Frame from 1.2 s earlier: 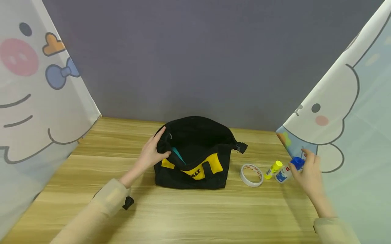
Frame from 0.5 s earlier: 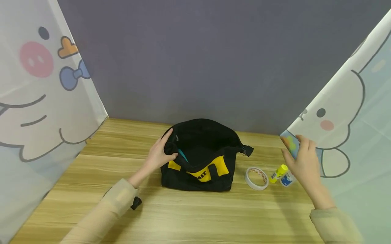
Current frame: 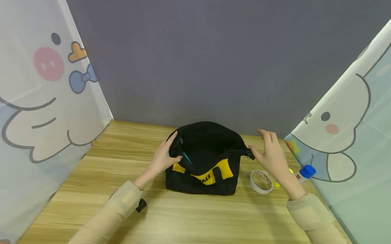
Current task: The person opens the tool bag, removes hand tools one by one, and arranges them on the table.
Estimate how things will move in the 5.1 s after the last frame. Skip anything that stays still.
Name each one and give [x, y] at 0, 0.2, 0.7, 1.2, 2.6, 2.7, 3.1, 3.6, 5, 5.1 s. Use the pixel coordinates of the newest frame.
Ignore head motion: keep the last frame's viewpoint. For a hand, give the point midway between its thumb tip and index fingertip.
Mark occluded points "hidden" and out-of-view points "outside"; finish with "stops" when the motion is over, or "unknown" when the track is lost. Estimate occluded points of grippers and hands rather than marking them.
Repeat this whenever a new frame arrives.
right hand: [258, 139] [244, 138] [223, 137] [203, 142] [186, 162] [185, 162] [186, 166] [189, 162] [186, 163] [186, 163]

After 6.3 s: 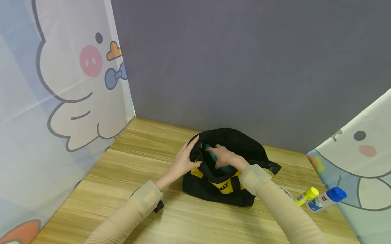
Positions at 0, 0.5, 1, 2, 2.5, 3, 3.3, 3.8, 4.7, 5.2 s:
teal utility knife: [215, 158] [218, 155] [219, 153] [223, 153] [235, 156] [258, 165] [277, 177] [288, 201] [287, 218] [277, 222]
right hand: [210, 161] [211, 156] [212, 155] [214, 154] [225, 156] [250, 166] [267, 176] [279, 199] [277, 215] [268, 220]

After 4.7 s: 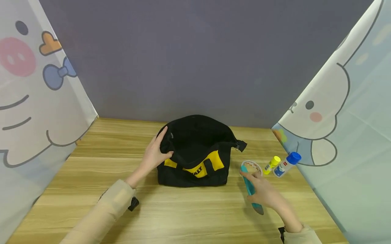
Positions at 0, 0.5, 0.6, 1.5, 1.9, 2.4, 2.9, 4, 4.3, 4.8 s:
teal utility knife: [251, 190] [245, 196] [243, 196] [241, 192] [240, 192] [241, 192] [241, 196] stops
right hand: [246, 189] [239, 196] [238, 196] [236, 191] [236, 192] [236, 192] [235, 188] [219, 150] [205, 142] [191, 146]

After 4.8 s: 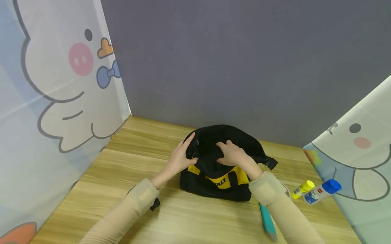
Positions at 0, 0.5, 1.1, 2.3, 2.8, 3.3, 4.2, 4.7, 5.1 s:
right hand: [217, 154] [206, 164] [200, 169] [200, 171] [199, 172] [201, 168] [206, 163] stops

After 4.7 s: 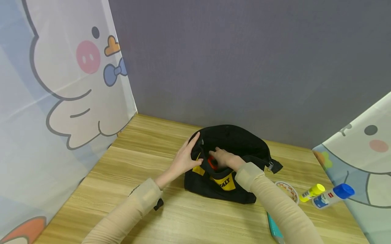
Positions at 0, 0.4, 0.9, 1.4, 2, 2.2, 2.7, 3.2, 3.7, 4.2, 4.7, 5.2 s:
red tape roll: [214, 163] [214, 162] [215, 162] [217, 158] [218, 156] [219, 156] [222, 153] [224, 152] [230, 150] [235, 151] [241, 153] [252, 159]
right hand: [212, 163] [213, 163] [214, 163] [216, 160] [217, 159] [218, 159] [222, 157] [224, 155] [229, 153] [235, 154] [240, 156] [251, 162]

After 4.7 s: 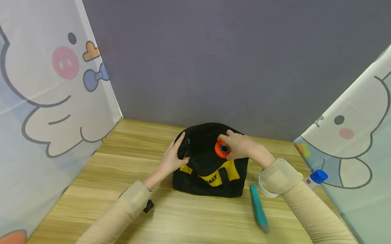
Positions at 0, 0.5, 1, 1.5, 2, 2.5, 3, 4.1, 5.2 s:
red tape roll: [224, 148] [233, 153] [244, 159] [258, 169] [272, 182] [279, 194] [282, 204] [285, 210] [285, 210]
right hand: [223, 152] [233, 156] [244, 163] [258, 173] [273, 186] [280, 200] [284, 211] [287, 217] [287, 219]

